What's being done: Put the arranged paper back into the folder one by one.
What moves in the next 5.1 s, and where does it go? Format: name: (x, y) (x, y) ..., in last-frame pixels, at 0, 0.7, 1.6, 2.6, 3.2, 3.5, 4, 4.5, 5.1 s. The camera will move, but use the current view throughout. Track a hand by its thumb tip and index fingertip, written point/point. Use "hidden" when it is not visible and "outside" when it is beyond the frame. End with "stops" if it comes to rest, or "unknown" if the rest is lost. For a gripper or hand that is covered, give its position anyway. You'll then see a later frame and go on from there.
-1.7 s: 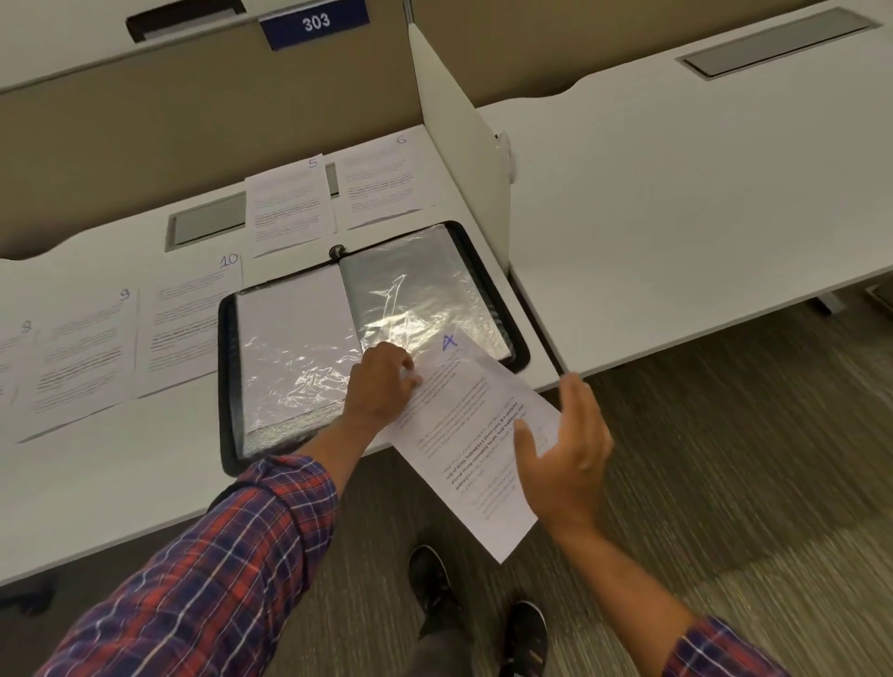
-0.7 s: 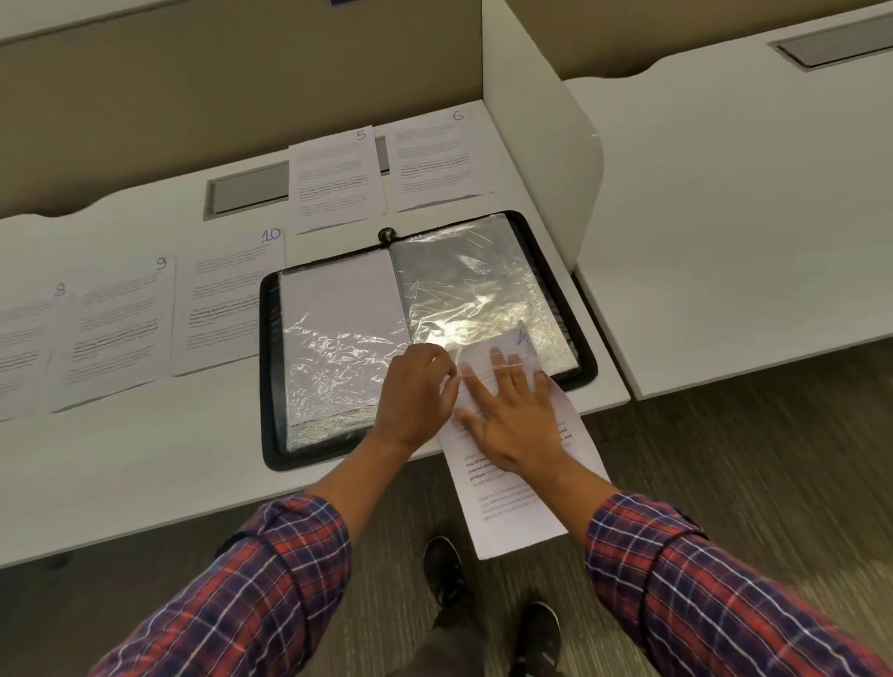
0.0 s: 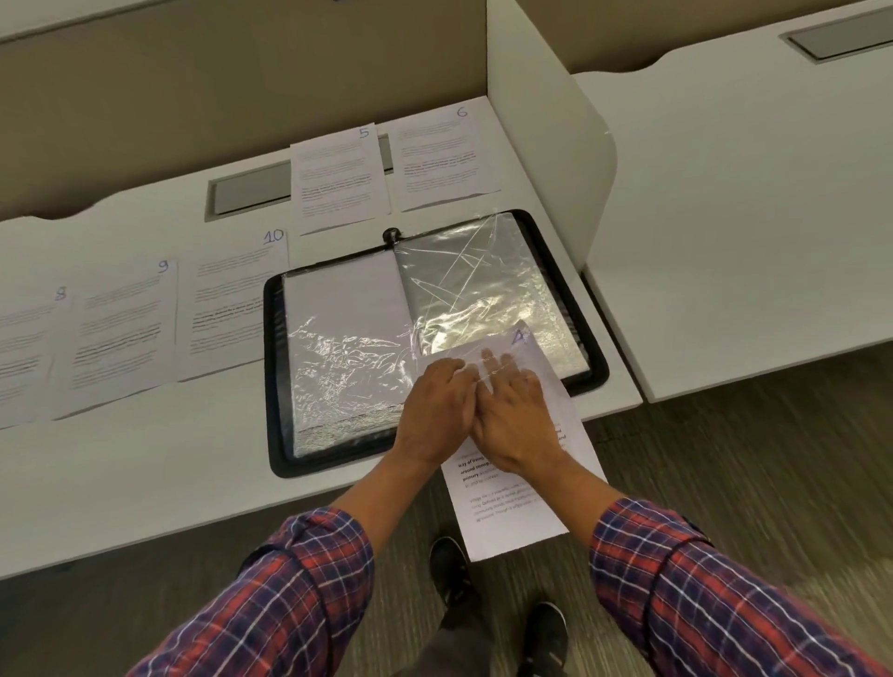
printed sheet numbered 4: (502, 441) (523, 446) (539, 441) (489, 335) (480, 300) (476, 297) (476, 298) (449, 283) (364, 310)
clear plastic folder sleeve: (487, 300) (484, 300) (479, 300) (484, 305) (487, 302) (487, 301) (484, 303) (451, 300) (372, 321)
left hand: (472, 384)/(472, 374) (506, 381)/(503, 386) (510, 376)/(512, 386) (496, 374)/(499, 375) (497, 368)/(503, 371) (493, 367)/(500, 366) (497, 368)/(499, 365) (486, 286)/(472, 312) (330, 345)/(330, 336)
right hand: (469, 403)/(477, 370) (596, 460)/(594, 461) (553, 508)/(556, 490) (499, 381)/(506, 370) (503, 379)/(489, 382) (505, 367)/(488, 372) (549, 343)/(549, 356) (470, 347)/(474, 328) (447, 388)/(466, 350)

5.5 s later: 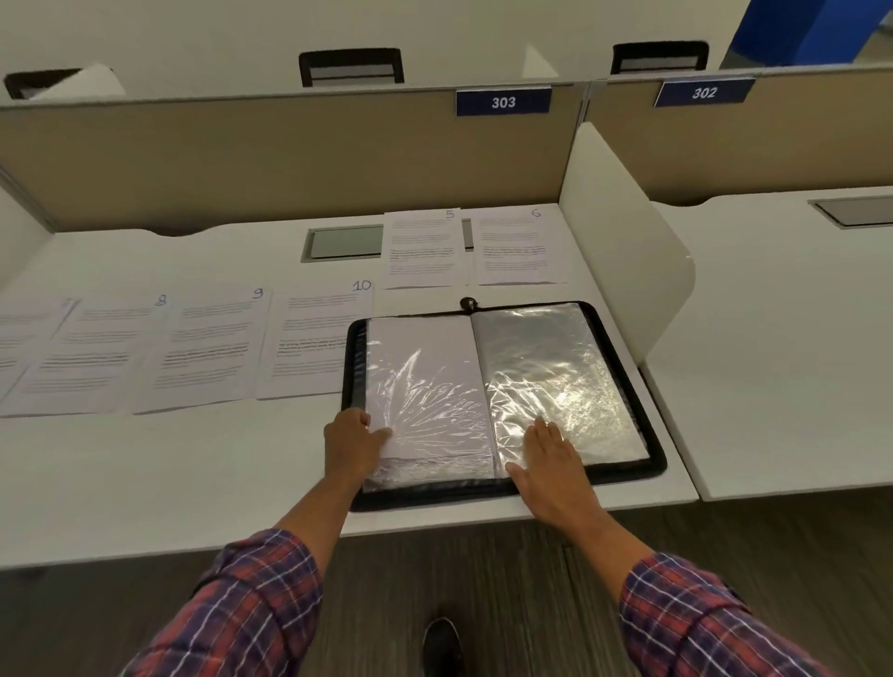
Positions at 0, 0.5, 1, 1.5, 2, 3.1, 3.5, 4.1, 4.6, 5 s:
printed sheet numbered 5: (424, 248) (424, 248) (424, 248) (424, 248) (423, 250) (405, 226) (433, 260) (519, 346) (592, 397) (626, 474)
clear plastic folder sleeve: (558, 387) (558, 387) (558, 387) (558, 387) (558, 387) (558, 387) (558, 387) (558, 387) (558, 387) (517, 351)
left hand: (390, 430)/(373, 429) (381, 451)/(381, 425) (417, 366)/(390, 347) (414, 284)/(390, 270) (395, 249)/(373, 247) (379, 237)/(378, 223) (403, 275)/(399, 259) (480, 368)/(477, 350) (522, 396)/(530, 392) (575, 470)/(579, 454)
right hand: (510, 461)/(532, 422) (500, 446)/(523, 417) (455, 361)/(478, 343) (429, 283)/(449, 265) (427, 282)/(444, 266) (457, 254)/(477, 258) (490, 288)/(495, 291) (550, 389)/(561, 384) (635, 446)/(638, 440) (706, 531)/(706, 512)

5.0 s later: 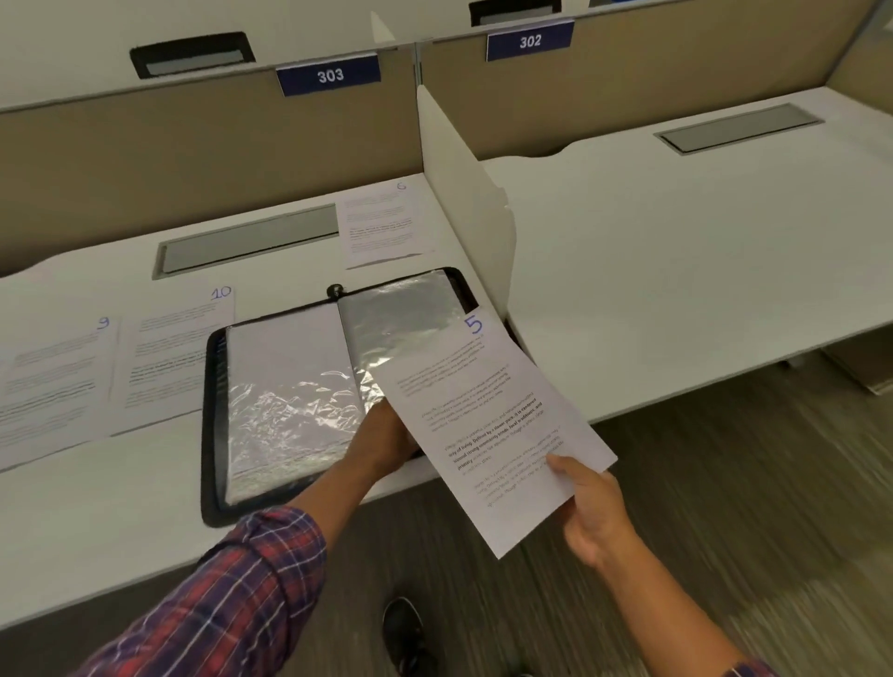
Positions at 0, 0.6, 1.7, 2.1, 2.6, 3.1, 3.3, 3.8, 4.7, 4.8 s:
printed sheet numbered 5: (490, 426) (510, 511) (508, 533) (509, 522) (507, 532) (503, 518) (512, 522) (523, 517) (521, 507) (524, 510)
clear plastic folder sleeve: (405, 328) (427, 355) stops
left hand: (434, 434)/(435, 418) (420, 412)/(420, 411) (422, 418)/(421, 422) (418, 414)/(423, 422) (427, 420)/(422, 423) (422, 418)/(420, 420) (430, 408)/(422, 408) (425, 411)/(423, 404) (443, 414)/(444, 409) (442, 411)/(443, 407)
right hand: (545, 463)/(550, 445) (595, 530)/(590, 502) (589, 529)/(588, 505) (587, 518)/(588, 496) (591, 523)/(587, 495) (588, 506)/(582, 484) (599, 509)/(592, 487) (612, 511)/(605, 485) (607, 499)/(603, 477) (609, 498)/(604, 477)

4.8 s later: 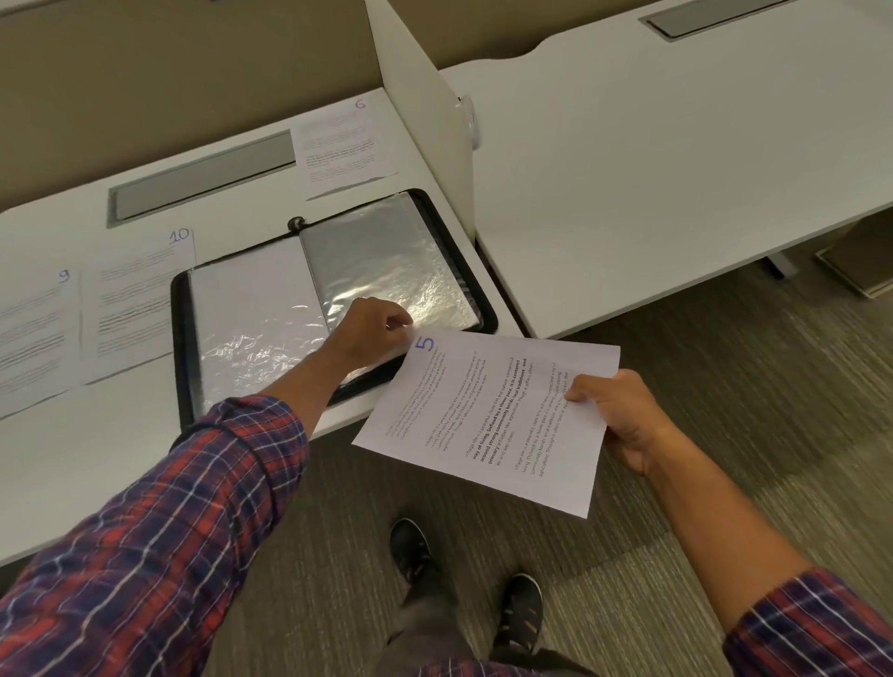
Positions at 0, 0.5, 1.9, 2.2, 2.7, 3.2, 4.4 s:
printed sheet numbered 5: (490, 417) (479, 404) (456, 413) (450, 409) (421, 398) (407, 390) (409, 383)
clear plastic folder sleeve: (385, 274) (387, 275) (382, 272) (382, 269) (376, 268) (367, 264) (375, 269)
left hand: (407, 331)/(408, 327) (405, 328)/(406, 330) (411, 336)/(400, 326) (406, 334)/(398, 323) (357, 331)/(355, 328) (362, 340)/(361, 343) (388, 343)/(388, 330)
right hand: (566, 396)/(562, 377) (549, 394)/(547, 375) (434, 380)/(437, 342) (405, 385)/(404, 352) (374, 374)/(386, 329) (351, 376)/(361, 322) (406, 357)/(410, 334)

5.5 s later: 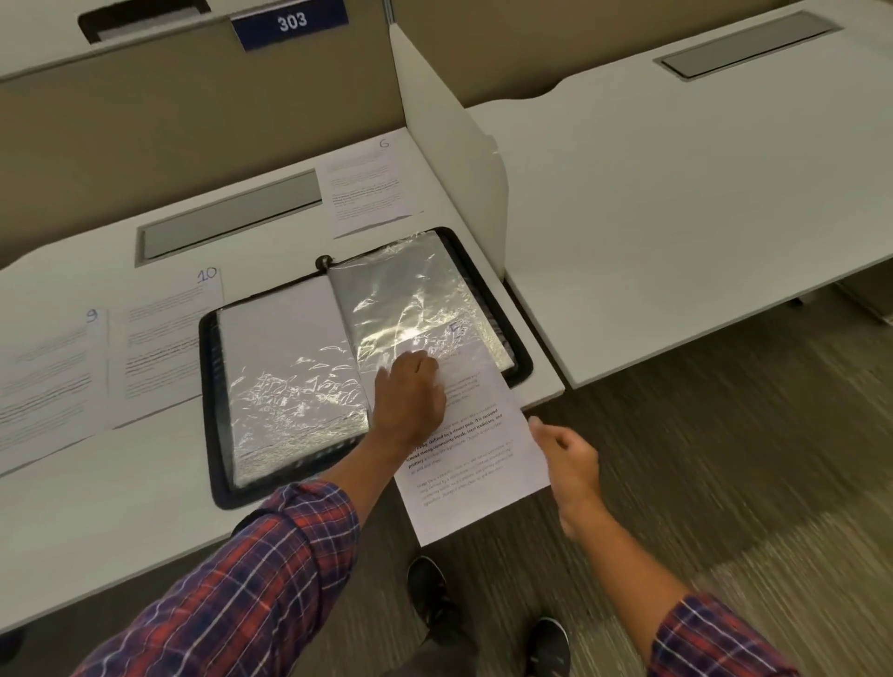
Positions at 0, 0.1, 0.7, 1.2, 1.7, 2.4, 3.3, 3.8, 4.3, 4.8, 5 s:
printed sheet numbered 5: (458, 431) (457, 431) (443, 401) (421, 358) (407, 323) (392, 308) (308, 320) (307, 367) (313, 371) stops
clear plastic folder sleeve: (417, 315) (416, 313) (418, 316) (422, 316) (423, 317) (425, 318) (332, 332) (323, 378) stops
left hand: (437, 386)/(433, 373) (434, 388)/(433, 383) (432, 381)/(428, 390) (430, 380)/(426, 381) (423, 377)/(421, 386) (420, 383)/(422, 389) (259, 302)/(272, 316) (236, 391)/(223, 390) (246, 401)/(231, 363) (306, 267)/(282, 251) (321, 229)/(295, 215)
right hand: (533, 426)/(529, 437) (527, 453)/(523, 455) (480, 447)/(486, 434) (452, 400)/(459, 388) (431, 393)/(424, 394) (477, 369)/(470, 375) (258, 378)/(264, 359) (242, 411)/(256, 404) (303, 365)/(327, 327) (354, 267)/(385, 255) (372, 227)/(395, 202)

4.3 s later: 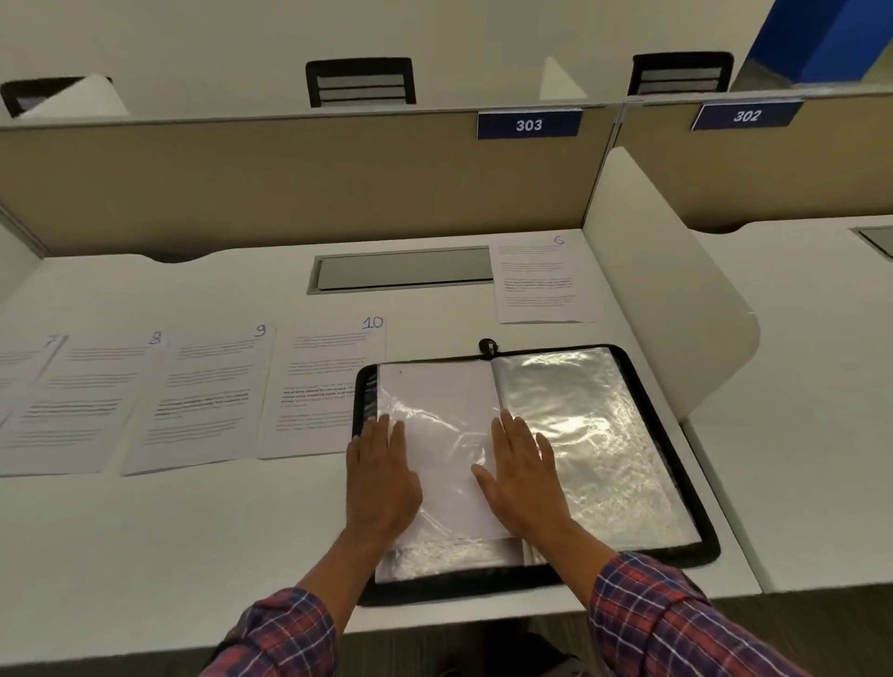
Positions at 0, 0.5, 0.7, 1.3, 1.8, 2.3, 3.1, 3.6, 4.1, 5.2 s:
printed sheet numbered 6: (540, 279) (540, 279) (540, 279) (535, 279) (519, 268) (535, 304) (603, 445) (688, 521) (704, 602) (689, 671)
left hand: (403, 478)/(396, 432) (488, 354)/(462, 327) (504, 317)/(478, 293) (509, 270)/(506, 274) (503, 262)/(507, 247) (512, 309)/(509, 290) (532, 446)/(550, 434) (596, 541)/(591, 530) (580, 522)/(582, 535) (591, 521)/(591, 519)
right hand: (477, 464)/(500, 425) (533, 366)/(557, 358) (555, 329)/(580, 308) (559, 312)/(578, 300) (577, 298)/(601, 295) (587, 342)/(587, 336) (662, 505)/(666, 494) (781, 605)/(781, 580) outside/(827, 647) outside

